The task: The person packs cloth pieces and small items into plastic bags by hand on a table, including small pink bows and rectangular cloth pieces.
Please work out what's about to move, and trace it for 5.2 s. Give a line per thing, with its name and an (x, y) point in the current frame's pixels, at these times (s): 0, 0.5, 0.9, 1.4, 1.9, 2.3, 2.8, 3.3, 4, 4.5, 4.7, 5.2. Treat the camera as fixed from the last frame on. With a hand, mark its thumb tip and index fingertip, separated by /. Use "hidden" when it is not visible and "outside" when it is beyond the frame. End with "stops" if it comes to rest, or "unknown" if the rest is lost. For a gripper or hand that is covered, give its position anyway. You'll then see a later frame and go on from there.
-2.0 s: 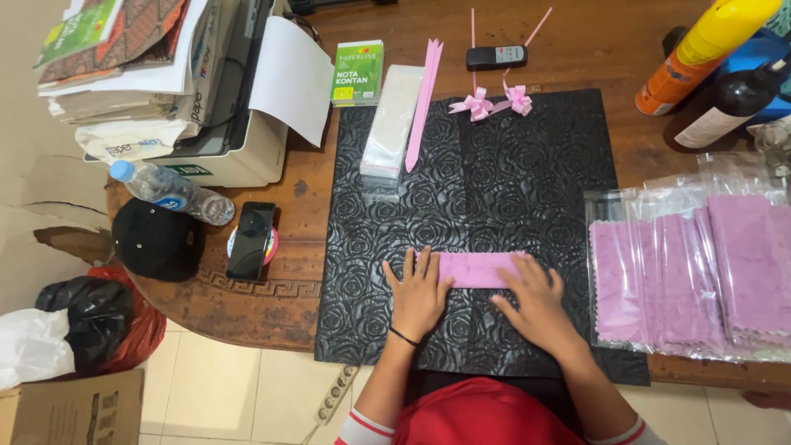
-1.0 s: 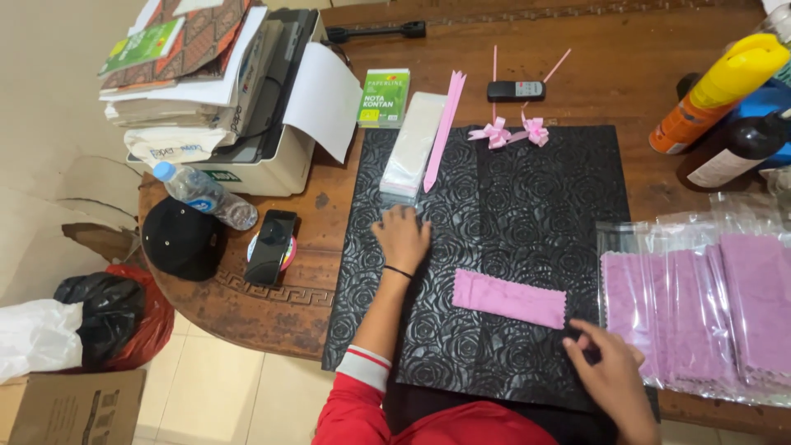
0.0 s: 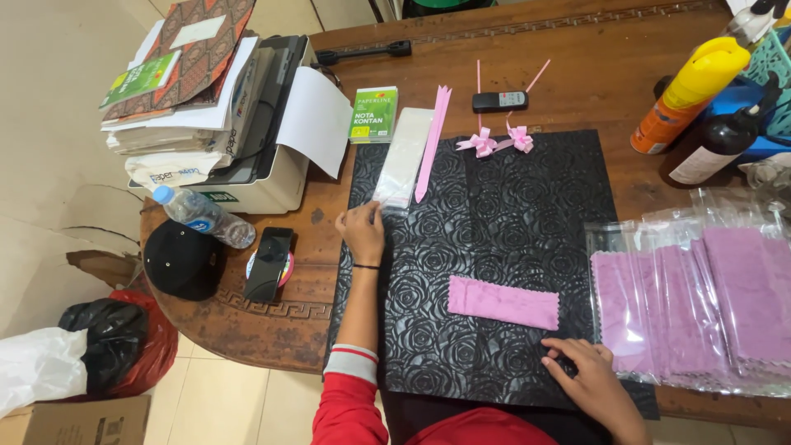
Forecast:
clear plastic bag: (400, 162) (396, 170) (455, 270) (492, 345) (486, 361) (476, 352) (480, 349) (471, 352) (469, 340) (463, 337) (454, 335) (441, 341)
left hand: (378, 208)/(379, 204) (379, 214)/(370, 205) (461, 297)/(458, 301) (516, 386)/(495, 328) (464, 363)/(461, 362) (445, 350)/(433, 348) (447, 345)/(442, 344) (440, 345)/(440, 346) (425, 338)/(417, 339) (413, 332)/(412, 332) (403, 326)/(397, 316) (483, 370)/(477, 306)
right hand: (546, 363)/(539, 346) (546, 355)/(540, 337) (524, 336)/(512, 308) (505, 335)/(493, 316) (535, 335)/(513, 332) (528, 324)/(526, 301) (521, 329)/(525, 297) (520, 326)/(524, 298) (524, 321)/(528, 296) (522, 322)/(527, 296) (513, 325)/(521, 296) (491, 337)/(497, 302)

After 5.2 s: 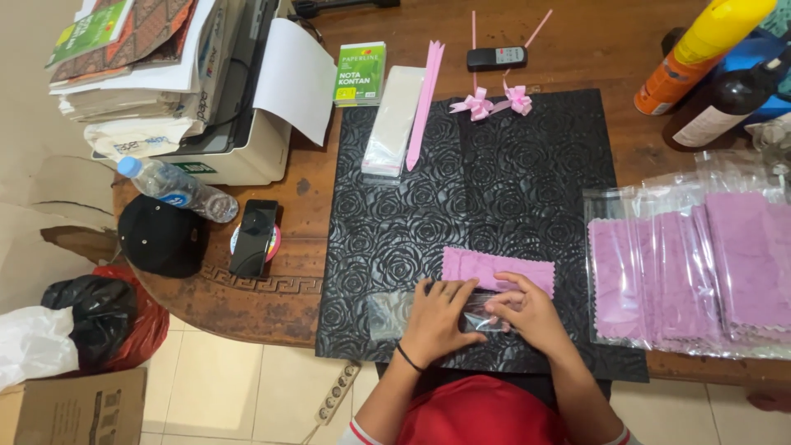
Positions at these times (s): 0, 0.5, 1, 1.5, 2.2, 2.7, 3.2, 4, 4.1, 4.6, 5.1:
folded pink cloth: (498, 268) (498, 268) (498, 268) (498, 268) (498, 268) (489, 273) (491, 276) (493, 282) (493, 281) (520, 270) (525, 283)
clear plastic bag: (439, 314) (440, 316) (441, 314) (440, 315) (432, 319) (391, 294) (388, 295) (398, 292) (399, 291) (401, 290) (404, 297)
left hand: (481, 342)/(476, 279) (471, 332)/(467, 291) (478, 331)/(467, 289) (483, 327)/(465, 289) (477, 319)/(472, 276) (424, 295)/(424, 256) (425, 302)/(432, 263) (423, 299)/(430, 258) (424, 298)/(431, 257) (427, 298)/(441, 257) (437, 302)/(462, 273)
right hand: (489, 308)/(495, 273) (503, 306)/(500, 275) (496, 318)/(511, 270) (487, 316)/(485, 298) (481, 302)/(480, 305) (496, 271)/(491, 258) (477, 274)/(476, 260) (474, 301)/(468, 287) (475, 295)/(470, 286) (509, 275)/(498, 268) (504, 291)/(487, 278)

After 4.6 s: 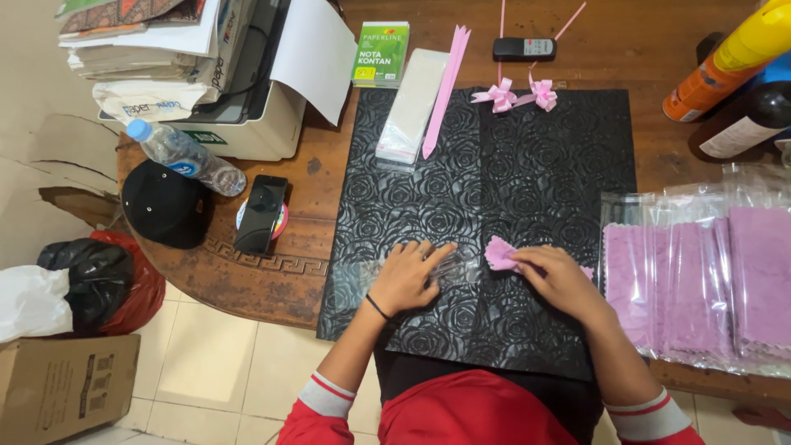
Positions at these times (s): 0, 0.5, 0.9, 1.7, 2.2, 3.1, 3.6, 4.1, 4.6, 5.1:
folded pink cloth: (531, 263) (535, 277) (529, 279) (529, 279) (530, 281) (526, 281) (528, 281) (520, 281) (504, 280) (491, 278)
left hand: (434, 284)/(452, 244) (443, 289)/(471, 262) (445, 293)/(474, 263) (466, 278)/(464, 274) (471, 280)/(468, 275) (474, 282)/(472, 277) (475, 279)/(473, 278) (480, 294)/(481, 257) (473, 306)/(473, 258) (478, 304)/(471, 250)
right hand: (519, 267)/(508, 259) (514, 283)/(497, 268) (503, 291)/(491, 271) (492, 284)/(483, 271) (487, 284)/(483, 276) (483, 287)/(480, 275) (484, 283)/(484, 277) (490, 306)/(487, 281) (481, 307)/(477, 278) (478, 288)/(466, 279)

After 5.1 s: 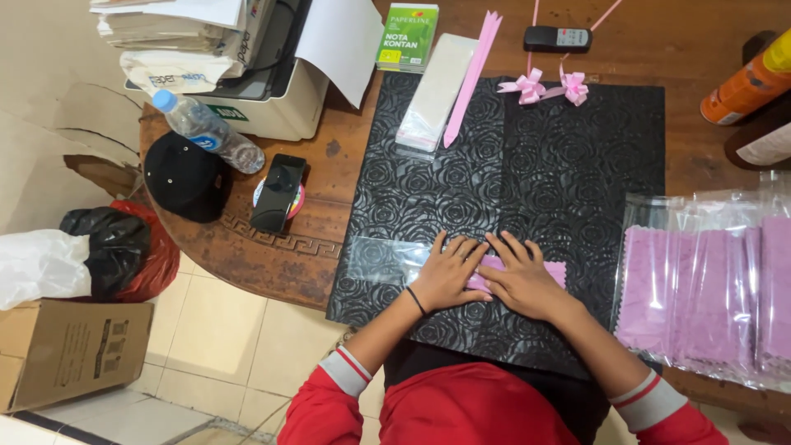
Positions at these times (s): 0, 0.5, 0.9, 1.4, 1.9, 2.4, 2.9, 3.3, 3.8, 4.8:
folded pink cloth: (504, 276) (491, 274) (490, 274) (490, 274) (511, 236) (542, 222) (524, 259) (522, 268) (483, 303) (552, 325)
clear plastic bag: (423, 265) (420, 266) (419, 266) (420, 269) (441, 250) (513, 236) (527, 250) (517, 249) (473, 285) (548, 309)
left hand: (489, 300)/(486, 245) (472, 299)/(469, 248) (473, 299)/(469, 246) (461, 296)/(468, 247) (488, 260)/(489, 215) (538, 253)/(522, 217) (544, 247)/(535, 231) (516, 224)/(507, 216) (469, 258)/(475, 254) (465, 267)/(439, 241)
right hand: (489, 284)/(478, 274) (488, 294)/(477, 275) (491, 303)/(488, 274) (495, 301)/(492, 277) (522, 245)/(531, 206) (577, 226)/(563, 162) (562, 222)/(551, 179) (547, 281)/(556, 206) (486, 318)/(481, 295) (565, 340)/(562, 327)

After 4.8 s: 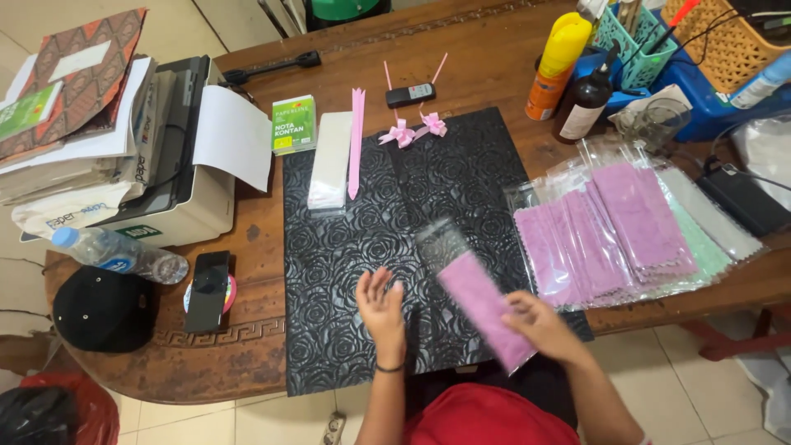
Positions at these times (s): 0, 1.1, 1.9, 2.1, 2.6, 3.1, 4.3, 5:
folded pink cloth: (486, 309) (632, 216) stops
clear plastic bag: (477, 297) (627, 206) stops
left hand: (396, 286)/(368, 273) (389, 320)/(348, 286) (372, 268)/(342, 247) (367, 248)/(335, 228) (363, 249)/(335, 233) (346, 189)/(312, 178) (351, 170)/(312, 167) (367, 168)/(348, 161)
right hand: (500, 317)/(497, 309) (472, 311)/(479, 271) (447, 256)/(450, 226) (433, 238)/(440, 211) (442, 244)/(439, 225) (537, 348)/(532, 344) (549, 316)/(549, 313) (524, 315)/(520, 316)

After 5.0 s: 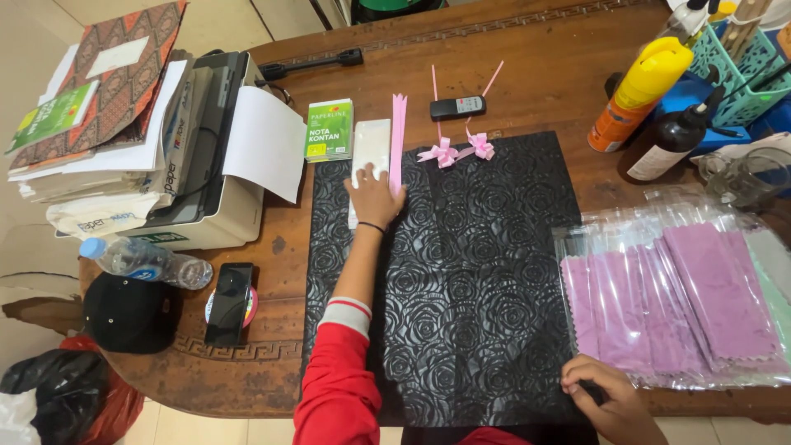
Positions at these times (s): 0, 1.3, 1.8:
left hand: (404, 186)/(384, 175) (408, 190)/(396, 189) (454, 254)/(441, 231)
right hand: (566, 387)/(561, 387) (584, 397)/(580, 399) (645, 408)/(639, 401)

